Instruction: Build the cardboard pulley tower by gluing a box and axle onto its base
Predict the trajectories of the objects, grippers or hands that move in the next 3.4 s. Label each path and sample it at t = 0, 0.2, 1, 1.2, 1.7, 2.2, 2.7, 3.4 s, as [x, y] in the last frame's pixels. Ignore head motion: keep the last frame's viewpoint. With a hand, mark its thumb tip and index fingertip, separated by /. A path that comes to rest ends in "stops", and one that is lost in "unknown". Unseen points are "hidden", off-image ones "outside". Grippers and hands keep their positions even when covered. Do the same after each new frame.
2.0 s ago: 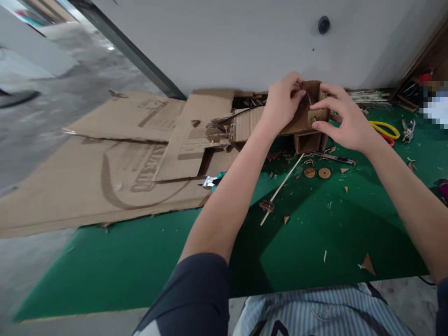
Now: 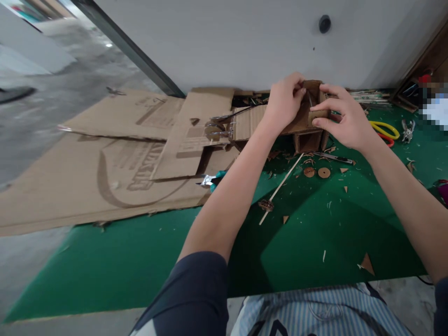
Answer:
left hand: [305, 91]/[308, 92] [306, 91]/[310, 90] [301, 92]/[309, 93] [301, 95]/[314, 82] [303, 99]/[317, 99] [305, 97]/[318, 97] [307, 93]/[314, 82] [306, 93]/[315, 79]
right hand: [308, 123]/[309, 114] [308, 124]/[309, 114] [310, 123]/[309, 114] [311, 126]/[307, 115] [312, 125]/[306, 122] [311, 125]/[313, 130] stops

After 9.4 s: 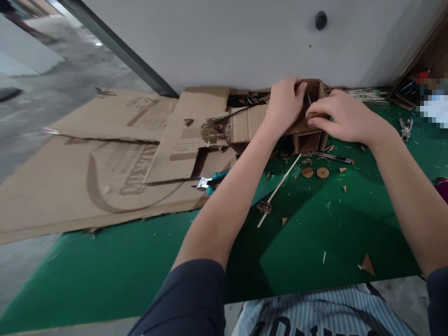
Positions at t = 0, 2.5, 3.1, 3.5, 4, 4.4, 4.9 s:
left hand: [303, 83]/[306, 95] [303, 83]/[306, 96] [307, 84]/[306, 92] [314, 85]/[302, 89] stops
right hand: [308, 121]/[306, 125] [304, 124]/[304, 124] [311, 122]/[302, 117] [309, 121]/[301, 119] [308, 120]/[306, 125] stops

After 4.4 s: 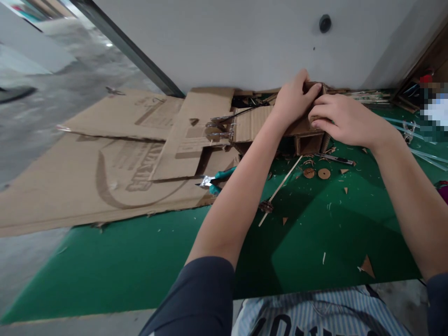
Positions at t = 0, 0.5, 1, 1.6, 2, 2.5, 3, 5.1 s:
left hand: [317, 86]/[313, 91] [318, 85]/[314, 92] [310, 101]/[305, 97] [303, 99]/[308, 96] [304, 101]/[318, 86] [308, 104]/[312, 110] [308, 110]/[315, 112] [304, 121]/[310, 121]
right hand: [310, 123]/[308, 127] [310, 122]/[310, 129] [314, 125]/[305, 123] [313, 122]/[306, 124] [318, 132]/[303, 111] [320, 123]/[304, 114] [324, 121]/[317, 108] unknown

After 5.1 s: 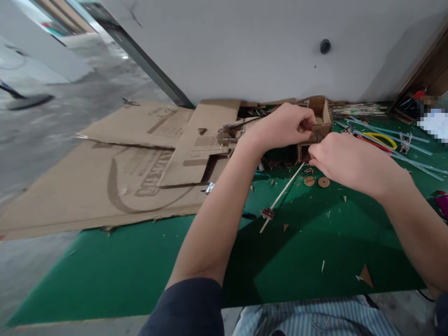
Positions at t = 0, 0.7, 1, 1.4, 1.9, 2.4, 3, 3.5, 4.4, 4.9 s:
cardboard tower with box end: [293, 133] [292, 136] [288, 135] [297, 125] [286, 143] [288, 143] [298, 144] stops
thin metal rod: hidden [373, 114] [361, 112] hidden hidden hidden [310, 124] [309, 134] [305, 136] [306, 137]
left hand: [305, 134]/[310, 133] [304, 146]/[312, 123] [292, 137]/[303, 129] [282, 120]/[293, 118] [271, 132]/[280, 121] [252, 107]/[257, 87] [294, 140]/[295, 123] [284, 132]/[283, 138] [288, 129]/[286, 139] [288, 130]/[286, 139]

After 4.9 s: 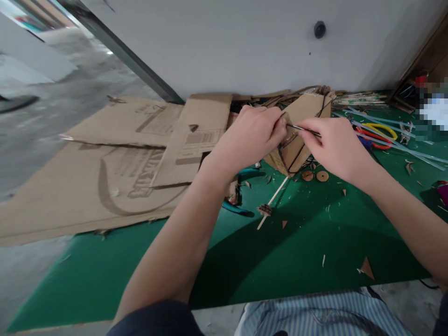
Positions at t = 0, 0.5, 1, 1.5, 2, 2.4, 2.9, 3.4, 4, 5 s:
thin metal rod: [302, 129] [297, 128] [299, 129] [299, 128] [296, 128] [297, 128] [299, 129] [300, 130] [303, 130] [333, 164]
left hand: [282, 122]/[281, 132] [286, 117]/[287, 130] [287, 117]/[287, 129] [286, 116]/[286, 130] [285, 117]/[286, 129] [285, 119]/[287, 129] [283, 119]/[287, 130] [282, 123]/[297, 117] [284, 124]/[297, 120] [292, 114]/[299, 104]
right hand: [295, 129]/[300, 144] [305, 131]/[302, 144] [299, 129]/[303, 147] [303, 131]/[298, 138] [301, 129]/[297, 139] [309, 131]/[293, 131] [299, 128]/[291, 131] [311, 135]/[315, 148] [324, 137]/[329, 159] [346, 164]/[354, 173]

